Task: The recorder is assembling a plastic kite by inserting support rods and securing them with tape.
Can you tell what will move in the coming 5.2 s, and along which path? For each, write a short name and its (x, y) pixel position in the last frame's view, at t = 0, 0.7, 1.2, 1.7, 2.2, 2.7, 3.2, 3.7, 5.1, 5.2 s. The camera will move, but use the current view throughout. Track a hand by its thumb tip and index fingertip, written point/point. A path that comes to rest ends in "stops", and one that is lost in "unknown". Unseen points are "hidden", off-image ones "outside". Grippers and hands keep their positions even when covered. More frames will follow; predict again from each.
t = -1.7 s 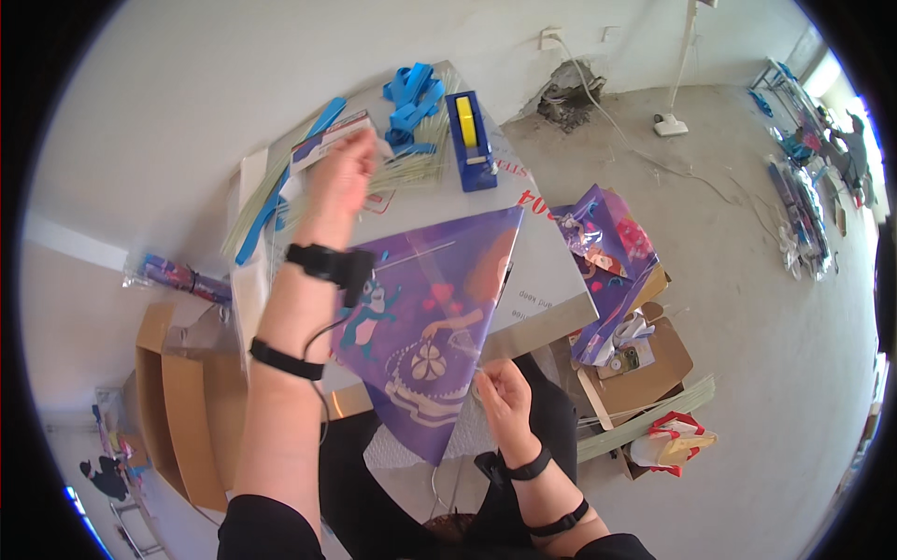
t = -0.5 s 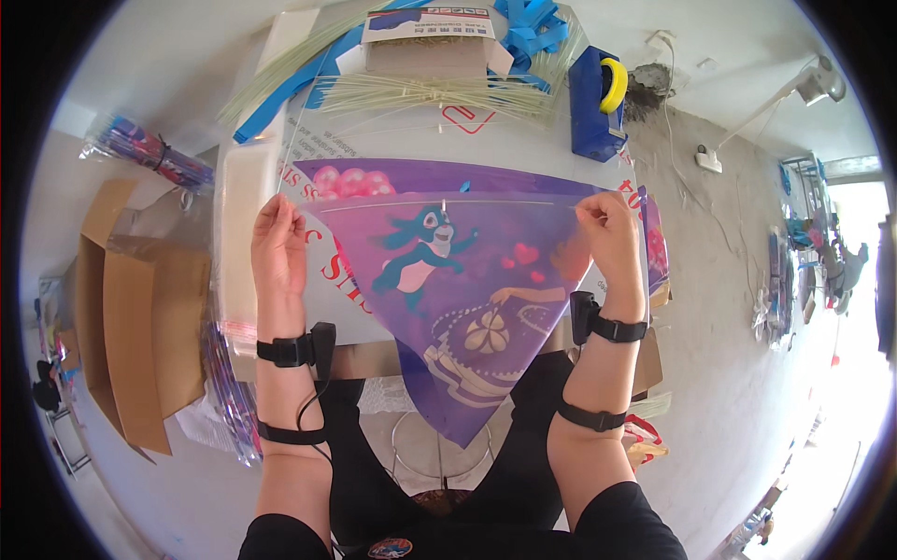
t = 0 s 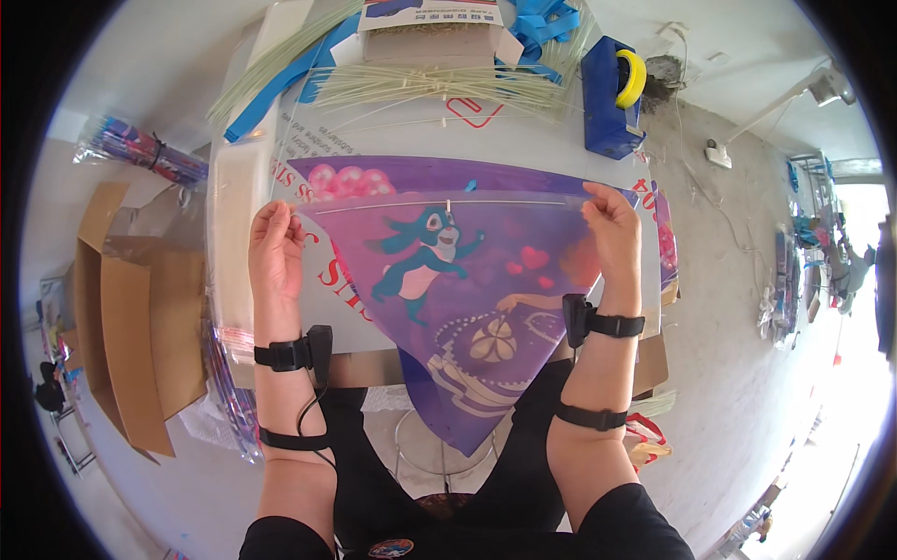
left hand: (280, 207)/(277, 204) (288, 208)/(280, 200) (297, 207)/(295, 203) (301, 209)/(298, 208) (306, 211)/(304, 207) stops

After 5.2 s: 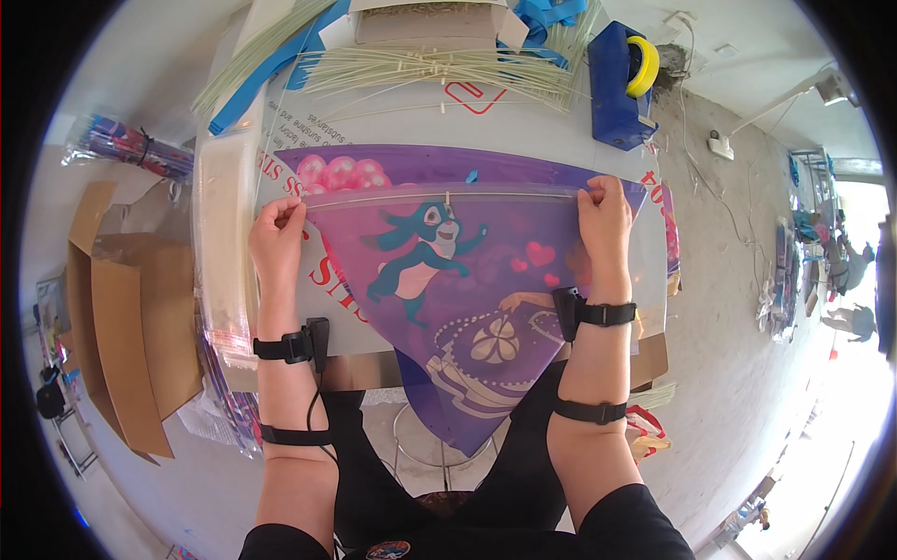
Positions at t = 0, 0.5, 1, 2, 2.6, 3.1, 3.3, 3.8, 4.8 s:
left hand: (299, 206)/(296, 202) (302, 207)/(298, 202) (309, 205)/(301, 204) (311, 205)/(301, 205) (310, 206)/(300, 205) (306, 203)/(293, 202) (298, 220)/(289, 219) (347, 268)/(316, 247) unknown
right hand: (582, 193)/(593, 182) (580, 194)/(594, 184) (574, 196)/(594, 185) (573, 197)/(596, 183) (572, 197)/(598, 183) (583, 194)/(609, 182) (610, 190)/(630, 183) (589, 235)/(589, 220) (491, 212)/(458, 196)

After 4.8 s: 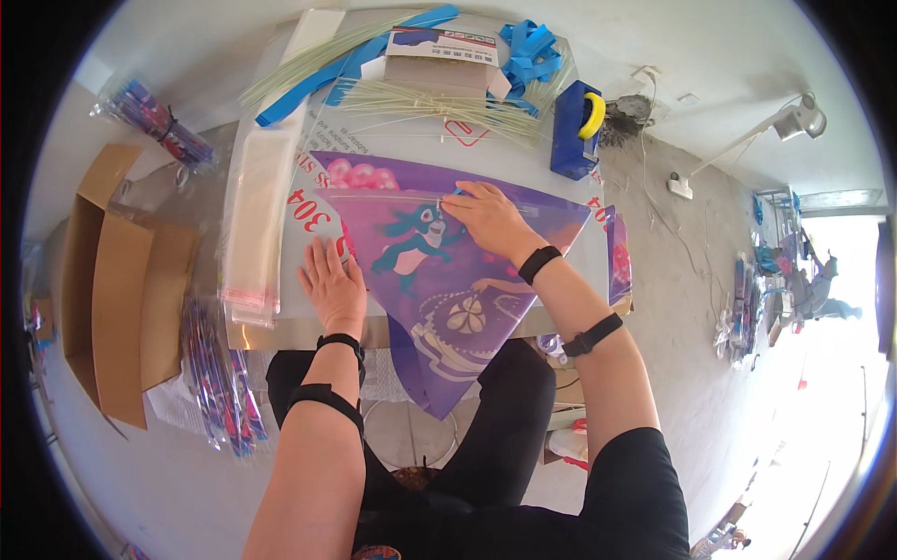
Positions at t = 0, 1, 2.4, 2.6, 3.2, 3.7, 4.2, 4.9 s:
purple printed plastic kite sheet: (442, 272) (445, 277) (443, 280) (441, 281) (450, 280) (439, 278) (451, 273) (461, 265)
thin kite rod with white connector: (439, 202) (446, 215) (441, 210) (441, 210) (453, 212) (448, 211) (446, 209) (472, 204)
long clear tape strip: (436, 200) (443, 213) (436, 209) (436, 209) (453, 211) (449, 210) (458, 207) (473, 203)
right hand: (470, 221)/(447, 206) (491, 229)/(470, 216) (489, 237)/(475, 217) (489, 234)/(476, 216) (552, 234)/(557, 224) (552, 229)/(559, 217) (545, 228)/(552, 202) (538, 232)/(539, 214)

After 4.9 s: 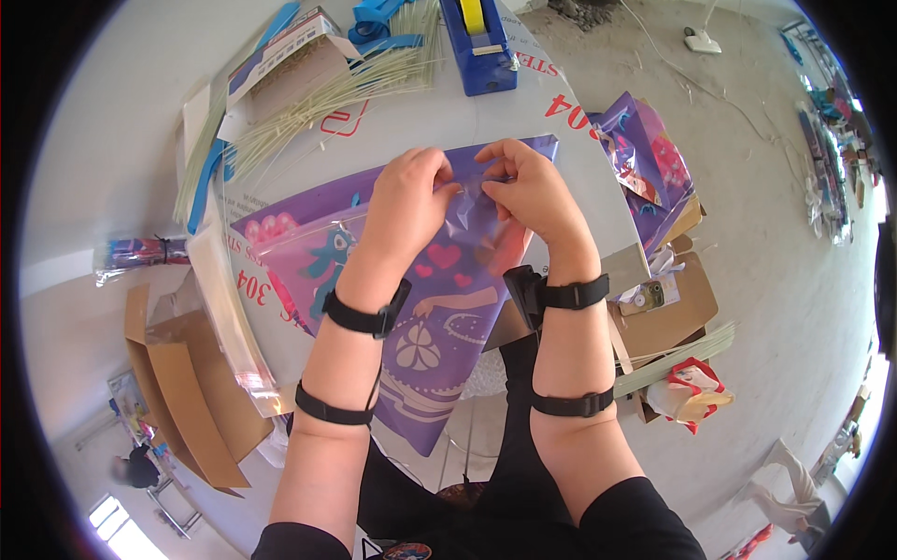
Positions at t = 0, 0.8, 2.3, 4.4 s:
left hand: (455, 185)/(450, 173) (471, 203)/(462, 204) (462, 203)/(455, 206) (436, 204)/(431, 207)

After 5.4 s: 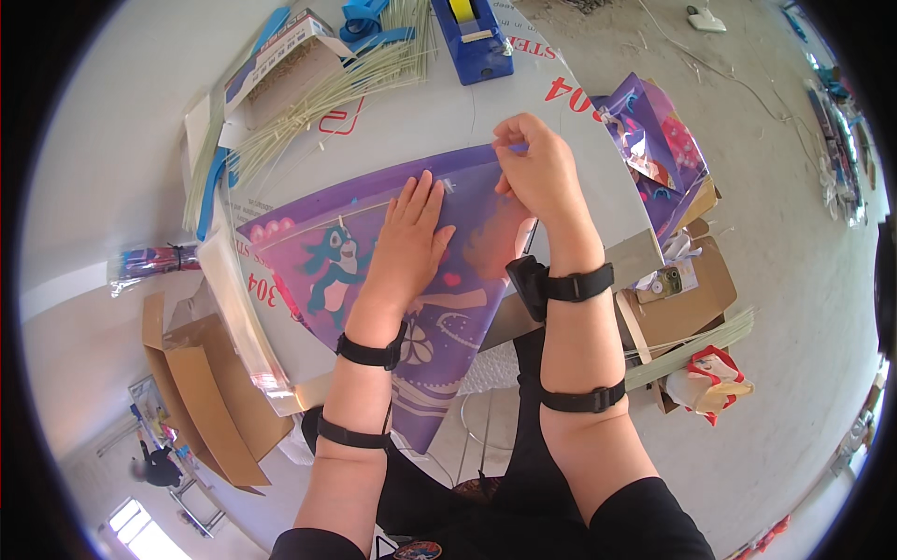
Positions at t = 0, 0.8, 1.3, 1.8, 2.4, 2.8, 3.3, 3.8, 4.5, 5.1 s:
purple printed plastic kite sheet: (390, 287) (387, 283) (380, 289) (399, 290) (419, 297) stops
thin kite rod with white connector: (341, 218) (341, 219) (340, 219) (344, 236) (351, 242) stops
long clear tape strip: (341, 217) (341, 217) (341, 217) (346, 232) (352, 239) stops
short clear tape piece: hidden hidden hidden hidden hidden (519, 34) (563, 31) (429, 165) (386, 216) (389, 216)
left hand: (444, 222)/(439, 184) (490, 234)/(462, 180) (431, 245)/(405, 198) (355, 310)/(330, 287) (357, 313)/(330, 290) (357, 311)/(330, 288) (363, 304)/(336, 279) (355, 313)/(330, 291) stops
right hand: (501, 154)/(497, 138) (504, 152)/(500, 144) (514, 142)/(510, 133) (521, 105)/(522, 101) (511, 26)/(525, 33) (511, 20)/(523, 22) (550, 38)/(553, 37) (427, 165)/(427, 163) (386, 221)/(393, 198) (389, 221)/(401, 197)

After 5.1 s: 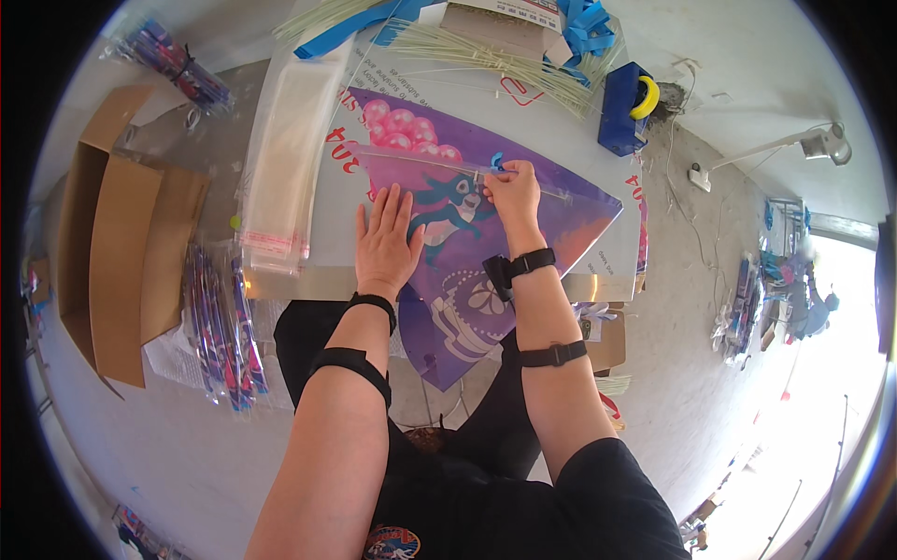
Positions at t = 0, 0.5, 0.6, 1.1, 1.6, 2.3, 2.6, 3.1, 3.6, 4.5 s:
short clear tape piece: hidden hidden hidden hidden hidden hidden hidden (633, 138) (624, 160) (476, 169)
right hand: (487, 177)/(504, 168) (487, 176)/(504, 169) (486, 176)/(503, 169) (481, 183)/(503, 180) (482, 169)/(501, 188) (644, 134)/(644, 141) (631, 126)/(630, 130) (633, 140)/(636, 141) (618, 157)/(618, 158) (474, 172)/(486, 164)

